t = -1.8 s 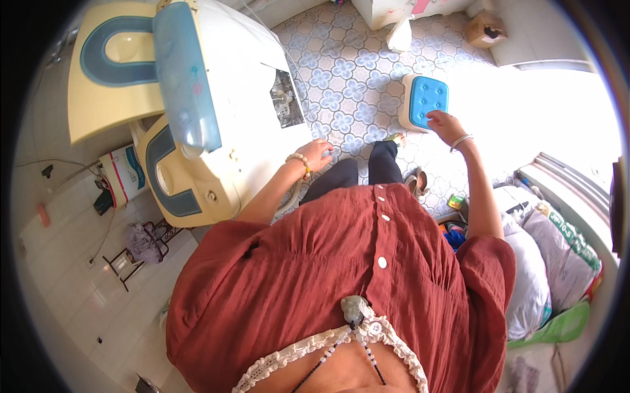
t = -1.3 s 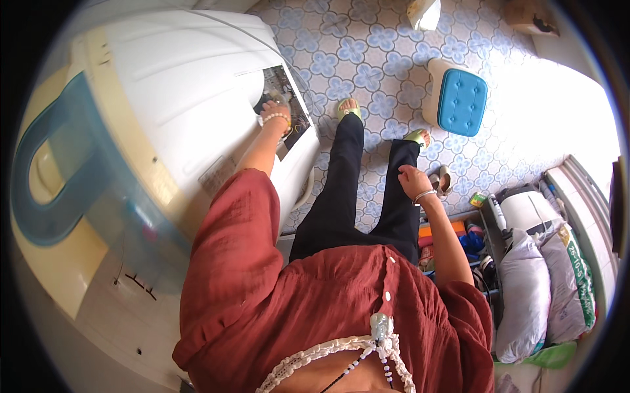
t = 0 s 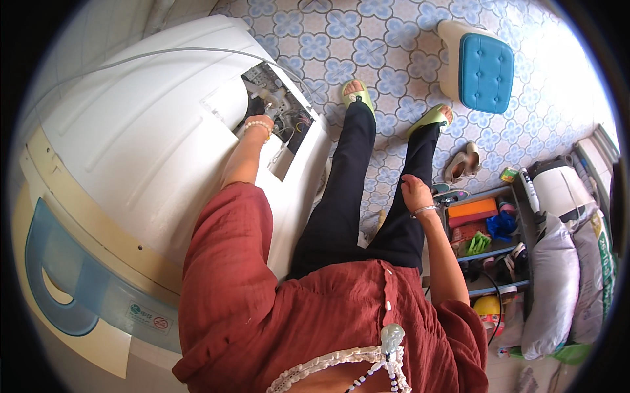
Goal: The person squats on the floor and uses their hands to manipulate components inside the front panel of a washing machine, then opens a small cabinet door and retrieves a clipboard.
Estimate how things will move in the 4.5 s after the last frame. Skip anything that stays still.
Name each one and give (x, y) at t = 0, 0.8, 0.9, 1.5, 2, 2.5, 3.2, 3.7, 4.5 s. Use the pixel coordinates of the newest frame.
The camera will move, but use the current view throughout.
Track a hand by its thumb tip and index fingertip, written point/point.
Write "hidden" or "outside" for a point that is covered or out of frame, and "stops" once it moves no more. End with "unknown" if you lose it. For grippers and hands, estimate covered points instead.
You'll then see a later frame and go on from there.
left hand: (262, 134)/(263, 126) (261, 132)/(263, 126) (262, 132)/(263, 126) (261, 131)/(262, 127) (262, 133)/(263, 128) (262, 126)/(261, 129) (267, 119)/(263, 121) (269, 118)/(264, 123) (283, 115)/(280, 116)

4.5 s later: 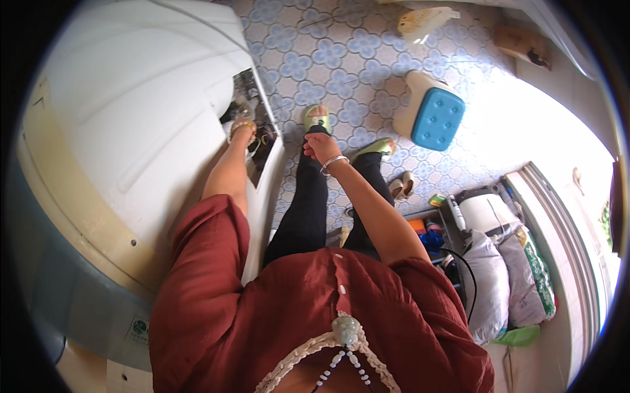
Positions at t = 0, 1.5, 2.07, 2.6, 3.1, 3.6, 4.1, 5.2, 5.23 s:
small cream plastic stool with blue seat: (433, 116) (396, 141) (401, 120) hidden hidden hidden hidden hidden hidden
left hand: (248, 125)/(246, 125) (242, 136)/(241, 138) (247, 127)/(247, 130) (227, 129)/(225, 124) (233, 130)/(228, 127) (223, 127)/(220, 121) (221, 128)/(216, 124) (217, 138)/(221, 136) (217, 139)/(221, 137)
right hand: (310, 138)/(306, 137) (430, 107)/(434, 105) (406, 65)/(409, 62) (332, 42)/(332, 40) (246, 112)/(241, 111) (233, 124)/(228, 122) (231, 126)/(231, 125) (228, 131)/(230, 131) (228, 131)/(230, 131)

